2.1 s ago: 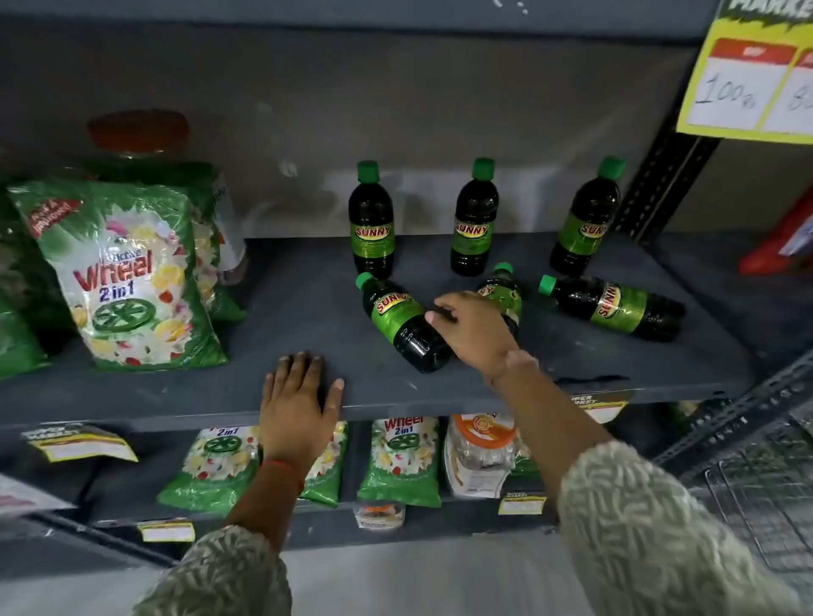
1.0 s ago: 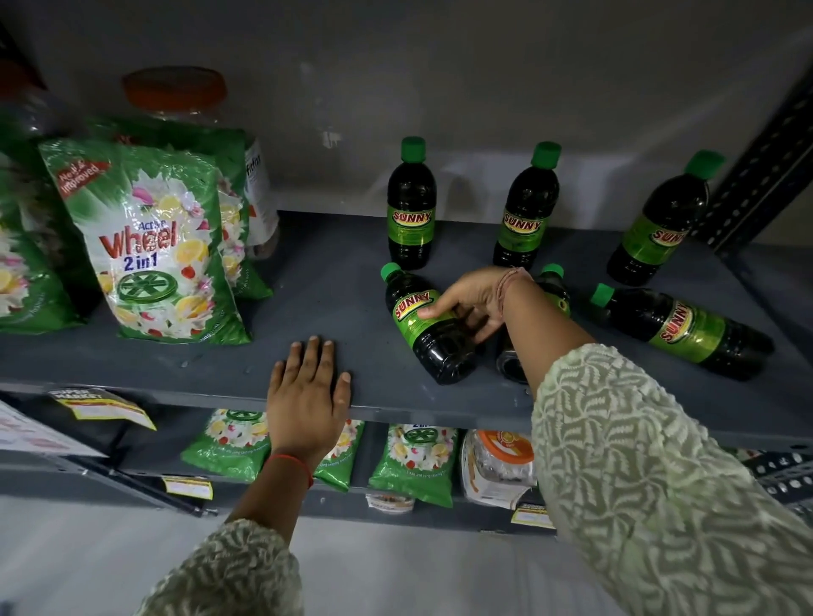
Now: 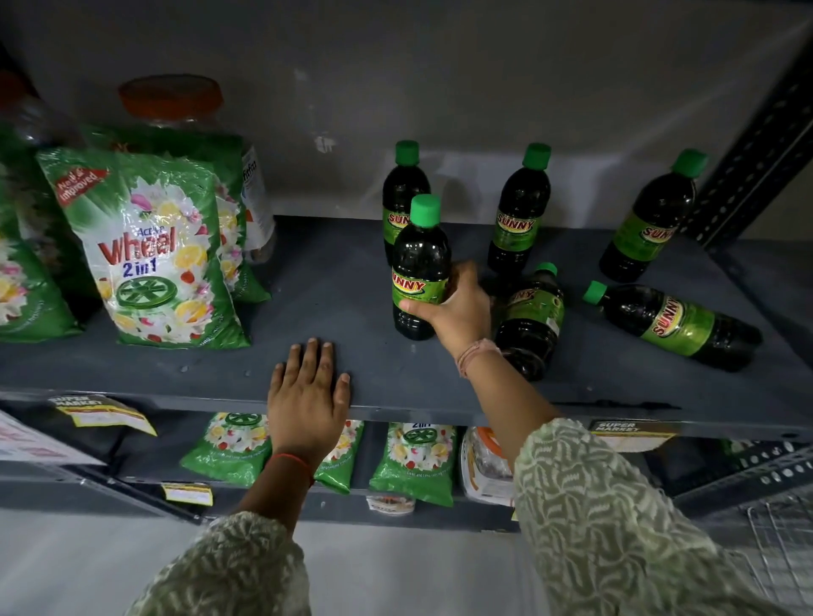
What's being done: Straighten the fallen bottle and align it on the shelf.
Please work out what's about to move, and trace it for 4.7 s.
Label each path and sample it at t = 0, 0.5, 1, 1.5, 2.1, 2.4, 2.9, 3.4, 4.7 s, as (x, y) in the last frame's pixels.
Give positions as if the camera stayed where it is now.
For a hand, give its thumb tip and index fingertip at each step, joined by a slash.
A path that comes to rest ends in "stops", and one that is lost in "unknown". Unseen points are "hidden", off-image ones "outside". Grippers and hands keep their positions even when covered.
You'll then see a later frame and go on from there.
dark Sunny bottle with green cap: (419, 273) (419, 266) (422, 268) (416, 270) (414, 272) (414, 293) (411, 311) stops
dark Sunny bottle with green cap: (531, 323) (531, 323) (531, 323) (531, 323) (531, 323) (531, 323) (531, 323) (531, 323) (568, 280)
left hand: (344, 371)/(324, 342) (344, 372)/(324, 341) (344, 371)/(324, 344) (344, 372)/(323, 343) (336, 370)/(323, 339) (333, 370)/(323, 337) (335, 371)/(323, 340) (336, 373)/(323, 348) (488, 402)/(462, 394)
right hand: (398, 302)/(439, 276) (379, 318)/(444, 283) (395, 325)/(436, 297) (399, 336)/(432, 301) (396, 339)/(417, 303) (393, 360)/(419, 326) (386, 379)/(419, 348) (404, 384)/(444, 336) (528, 296)/(542, 281)

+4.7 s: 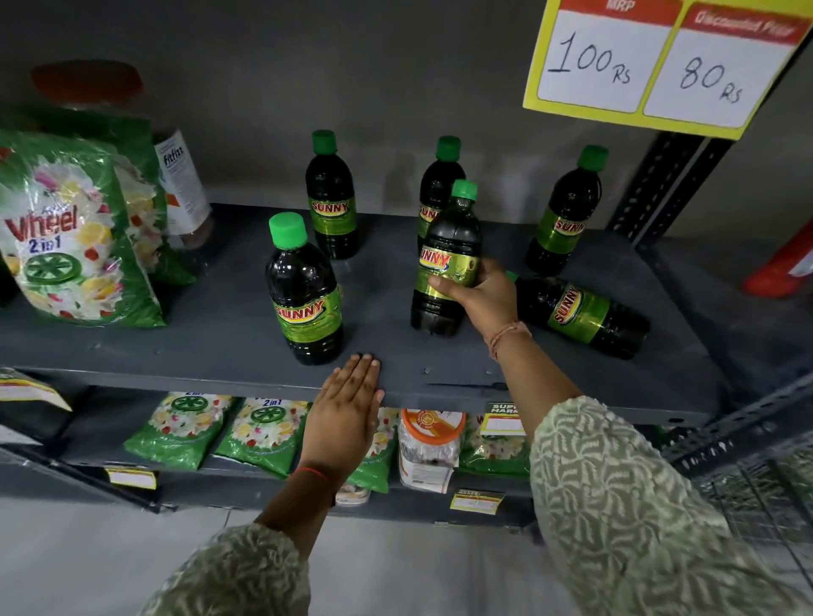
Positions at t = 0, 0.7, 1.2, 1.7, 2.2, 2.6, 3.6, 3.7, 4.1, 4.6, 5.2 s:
dark Sunny bottle with green cap: (447, 263) (445, 268) (444, 267) (445, 271) (445, 285) (444, 299) (440, 306) stops
dark Sunny bottle with green cap: (579, 315) (579, 315) (579, 315) (579, 315) (579, 315) (579, 315) (579, 315) (579, 315) (570, 310) (573, 315) (576, 283)
left hand: (380, 381)/(369, 376) (380, 380)/(369, 375) (379, 380)/(369, 374) (380, 381)/(369, 373) (378, 392)/(369, 372) (378, 392)/(369, 373) (398, 405)/(385, 382) (426, 418)/(414, 393) (534, 391)/(499, 380) (530, 393)/(499, 382) (518, 404)/(501, 382)
right hand: (430, 282)/(450, 269) (417, 322)/(463, 293) (422, 323)/(447, 294) (423, 333)/(451, 295) (423, 349)/(442, 312) (422, 363)/(440, 326) (465, 365)/(505, 319) (507, 355)/(535, 323) (572, 328)/(587, 295) (578, 323)/(582, 319) (564, 305)/(582, 293)

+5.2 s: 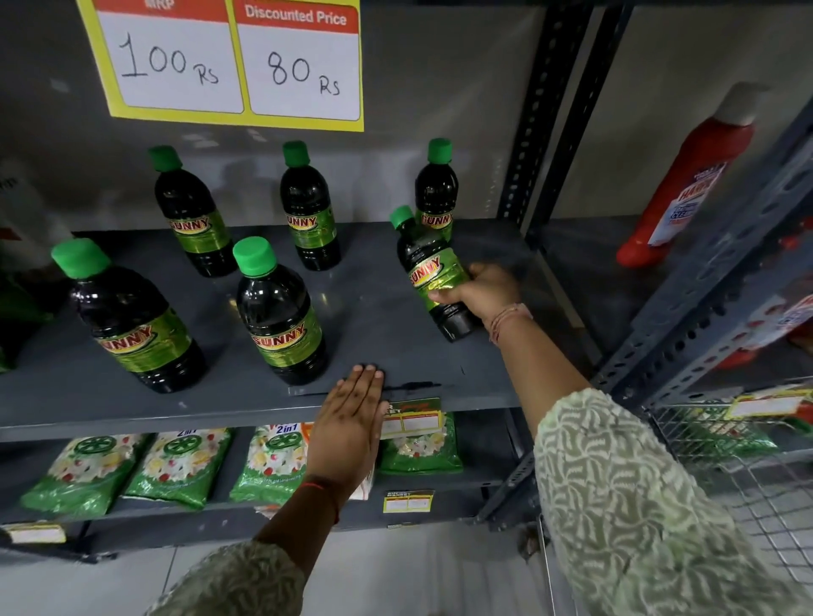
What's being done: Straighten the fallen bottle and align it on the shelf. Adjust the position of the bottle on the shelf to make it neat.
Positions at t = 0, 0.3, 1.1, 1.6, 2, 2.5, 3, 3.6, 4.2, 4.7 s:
dark Sunny bottle with green cap: (280, 316) (280, 316) (280, 316) (280, 316) (280, 316) (280, 316) (280, 316) (280, 316) (282, 316) (297, 312)
dark Sunny bottle with green cap: (436, 276) (441, 262) (442, 267) (438, 267) (436, 271) (436, 276) (439, 303) (439, 303) (442, 303) (453, 303)
left hand: (381, 404)/(374, 383) (380, 405)/(375, 383) (382, 402)/(374, 385) (382, 388)/(374, 388) (382, 389)/(375, 388) (378, 411)/(374, 380) (380, 400)/(375, 368) (380, 408)/(372, 382) (315, 381)/(276, 325) (328, 374)/(290, 318)
right hand: (425, 299)/(446, 285) (423, 296)/(448, 275) (410, 320)/(461, 293) (414, 326)/(451, 296) (420, 336)/(439, 294) (419, 343)/(439, 304) (420, 372)/(442, 331) (418, 373)/(443, 332) (418, 372)/(443, 332) (430, 369)/(453, 330)

